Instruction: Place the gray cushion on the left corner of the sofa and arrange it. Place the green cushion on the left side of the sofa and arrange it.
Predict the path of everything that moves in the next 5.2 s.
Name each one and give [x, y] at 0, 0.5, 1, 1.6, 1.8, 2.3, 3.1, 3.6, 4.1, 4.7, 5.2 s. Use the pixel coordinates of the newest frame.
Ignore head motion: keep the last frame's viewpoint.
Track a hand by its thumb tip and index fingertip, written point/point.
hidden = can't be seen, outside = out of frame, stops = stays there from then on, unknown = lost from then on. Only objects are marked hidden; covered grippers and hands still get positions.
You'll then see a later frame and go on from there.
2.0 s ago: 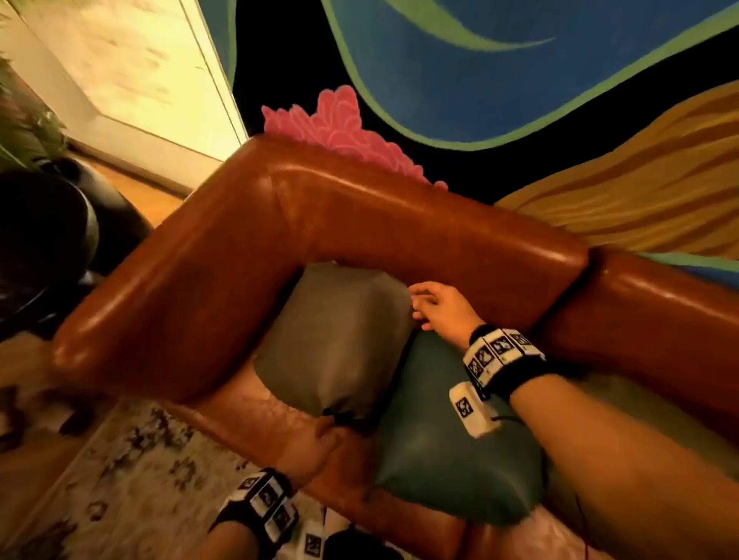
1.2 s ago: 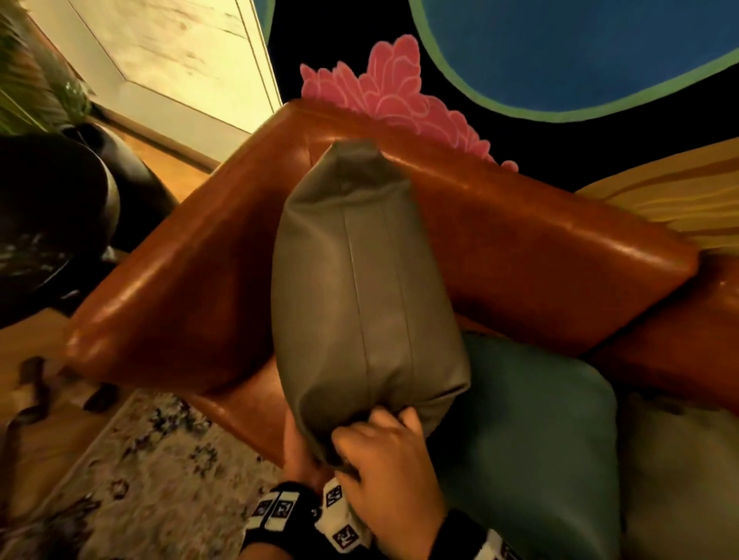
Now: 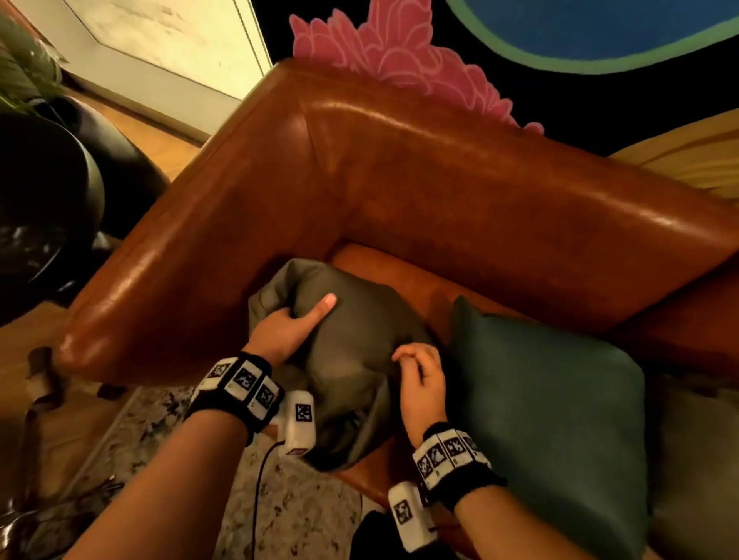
gray cushion: [341, 358] [350, 383] [352, 278] [294, 291] [316, 269] [316, 269] [316, 269] [316, 269] [316, 269] hidden hidden
green cushion: [548, 421] [548, 421] [548, 421] [548, 421] [548, 421] [531, 436] [528, 330] [453, 305] [440, 296] stops
gray cushion: [696, 468] [696, 468] [696, 468] [696, 468] [696, 468] [696, 468] [696, 468] [696, 468] [696, 468] [713, 472] outside
left hand: [332, 295]/[302, 316] [323, 365]/[331, 352] [280, 323]/[294, 329] [254, 354]/[249, 385] [252, 341]/[250, 377] [584, 370]/[576, 364] [555, 279]/[504, 300] [460, 256]/[423, 280] [640, 328]/[633, 332] outside/[685, 536] outside
right hand: [404, 358]/[398, 357] [417, 359]/[417, 368] [388, 291]/[411, 293] [342, 307]/[362, 299] [444, 317]/[450, 301] [649, 494]/[632, 511] [627, 373]/[634, 357] [555, 326]/[552, 327] [700, 482]/[710, 462] outside outside

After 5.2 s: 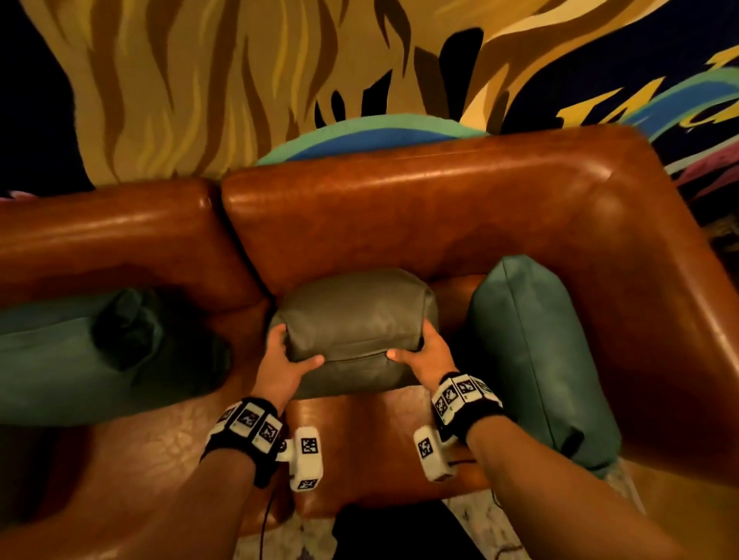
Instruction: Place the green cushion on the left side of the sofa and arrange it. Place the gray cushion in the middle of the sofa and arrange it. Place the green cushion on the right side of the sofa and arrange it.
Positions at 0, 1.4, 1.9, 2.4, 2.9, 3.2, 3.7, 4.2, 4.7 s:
gray cushion: [356, 329] [422, 326] [422, 326] [422, 326] [422, 326] [422, 326] [422, 326] [422, 326] hidden
green cushion: [540, 358] [523, 360] [516, 344] [579, 377] [556, 328] [565, 337] [566, 331] [566, 331] hidden
left hand: [326, 361]/[292, 330] [561, 493]/[549, 455] [550, 434]/[537, 429] [568, 290]/[567, 302] [558, 267]/[552, 263] [537, 298]/[543, 266] [419, 259]/[432, 259] [51, 364]/[57, 343] outside
right hand: [386, 357]/[403, 320] [603, 448]/[595, 450] [620, 468]/[601, 463] [622, 456]/[600, 458] [604, 406]/[600, 394] [591, 417]/[592, 409] [583, 370]/[601, 354] [196, 291]/[186, 275] outside

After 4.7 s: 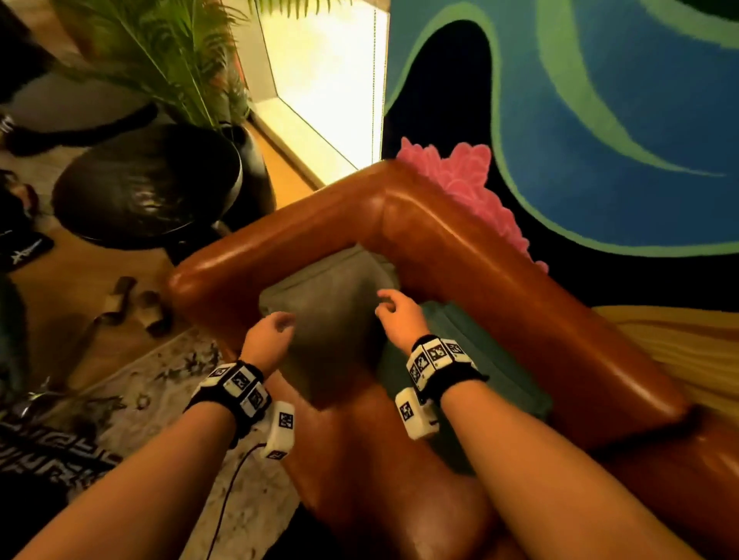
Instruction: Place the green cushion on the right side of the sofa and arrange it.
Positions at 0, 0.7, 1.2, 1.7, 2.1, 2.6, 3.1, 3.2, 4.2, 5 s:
gray cushion: [331, 318] [317, 298] [312, 310] [307, 312] [309, 308] [304, 309] [313, 302] [320, 296] [328, 295] [330, 283]
left hand: [292, 329]/[295, 320] [277, 306]/[277, 317] [256, 323]/[256, 334] [249, 333]/[252, 336] [241, 321]/[241, 330] [233, 336]/[234, 336] [249, 322]/[251, 326] [251, 320]/[254, 321] [262, 311]/[269, 320] [264, 307]/[270, 321]
right hand: [380, 309]/[377, 296] [346, 272]/[375, 273] [378, 287]/[381, 285] [368, 283]/[366, 279] [376, 259]/[387, 254] [362, 254]/[367, 258] [375, 251]/[392, 248] [388, 246]/[394, 246] [385, 258]/[413, 247] [396, 230]/[403, 231]

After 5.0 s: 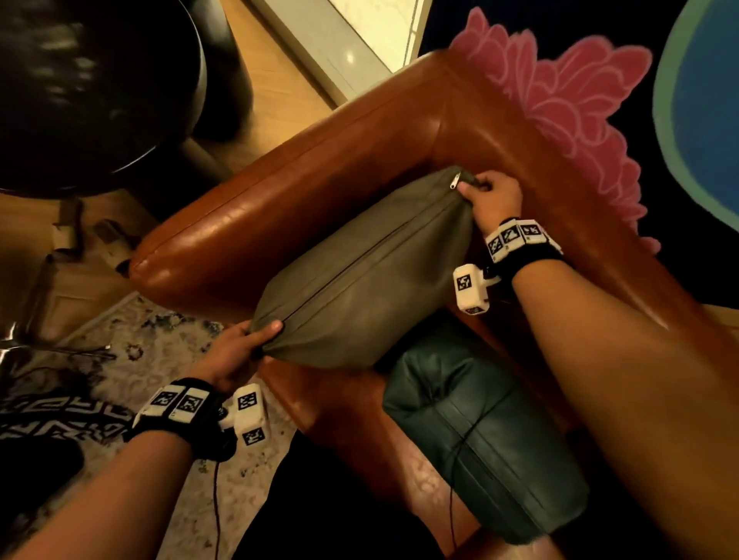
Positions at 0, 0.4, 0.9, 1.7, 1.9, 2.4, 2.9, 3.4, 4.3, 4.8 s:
gray cushion: [369, 275] [372, 276] [369, 273] [349, 303] [353, 310] [349, 308] [360, 304] [347, 306] [343, 288] [365, 302]
left hand: [285, 327]/[288, 323] [282, 324]/[289, 322] [288, 335]/[286, 328] [273, 314]/[279, 313] [271, 316]/[275, 316] [228, 319]/[234, 324] [248, 330]/[250, 347] [264, 309]/[259, 329] [266, 326]/[268, 328] [287, 346]/[287, 350]
right hand: [460, 188]/[467, 187] [324, 371]/[322, 360] [436, 229]/[450, 218] [433, 258]/[435, 250] [432, 268]/[426, 278] [462, 246]/[460, 240] [323, 317]/[312, 283] [371, 271]/[390, 224] [408, 223]/[441, 181] [381, 256]/[369, 220]

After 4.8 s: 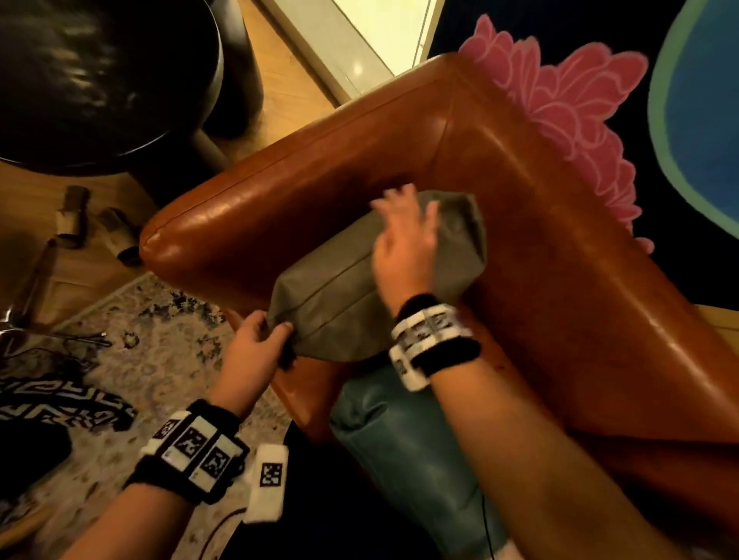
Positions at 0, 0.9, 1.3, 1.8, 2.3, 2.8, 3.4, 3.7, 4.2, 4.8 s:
gray cushion: [369, 281] [367, 285] [373, 270] [361, 308] [381, 289] [384, 285] [389, 248] [382, 261] [404, 267] [396, 271]
left hand: [292, 321]/[291, 326] [284, 337]/[288, 332] [291, 286]/[289, 293] [275, 327]/[249, 327] [281, 285]/[285, 302] [261, 304]/[274, 323] [344, 201]/[331, 225] [301, 275]/[290, 265] [330, 300]/[320, 315] [289, 284]/[293, 289]
right hand: [387, 236]/[377, 201] [444, 192]/[461, 194] [357, 259]/[384, 195] [448, 235]/[453, 243] [434, 235]/[446, 210] [331, 299]/[321, 271] [326, 302]/[349, 222] [458, 185]/[454, 200] [492, 211]/[491, 213] [505, 221]/[521, 202]

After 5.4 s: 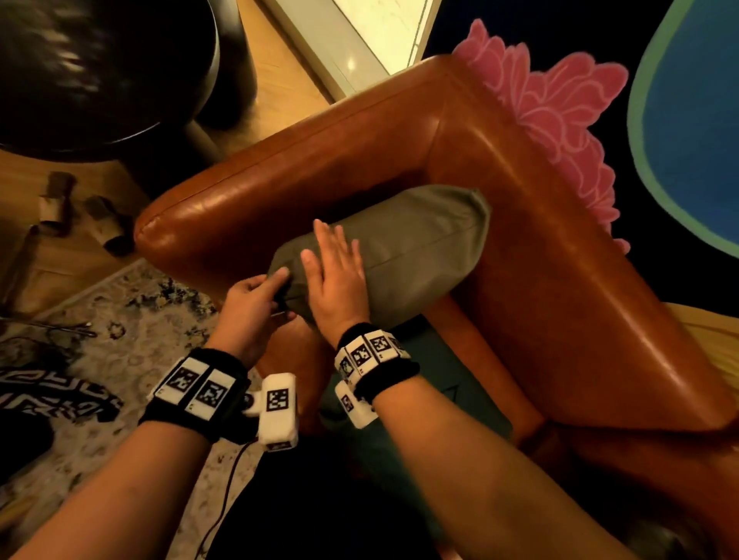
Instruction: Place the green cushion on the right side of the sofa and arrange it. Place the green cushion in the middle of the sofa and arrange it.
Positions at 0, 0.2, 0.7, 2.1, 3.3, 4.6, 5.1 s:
gray cushion: [387, 256] [389, 256] [359, 272] [373, 258] [380, 250] [371, 265] [372, 264]
left hand: [291, 277]/[294, 285] [290, 274]/[286, 295] [275, 292]/[271, 314] [291, 238]/[301, 237] [296, 300]/[297, 304] [272, 311]/[279, 310] [300, 379]/[300, 389]
right hand: [306, 256]/[315, 227] [286, 270]/[285, 244] [394, 221]/[396, 196] [419, 334]/[422, 320] [298, 288]/[293, 259] [479, 196]/[482, 197] [489, 419]/[502, 417]

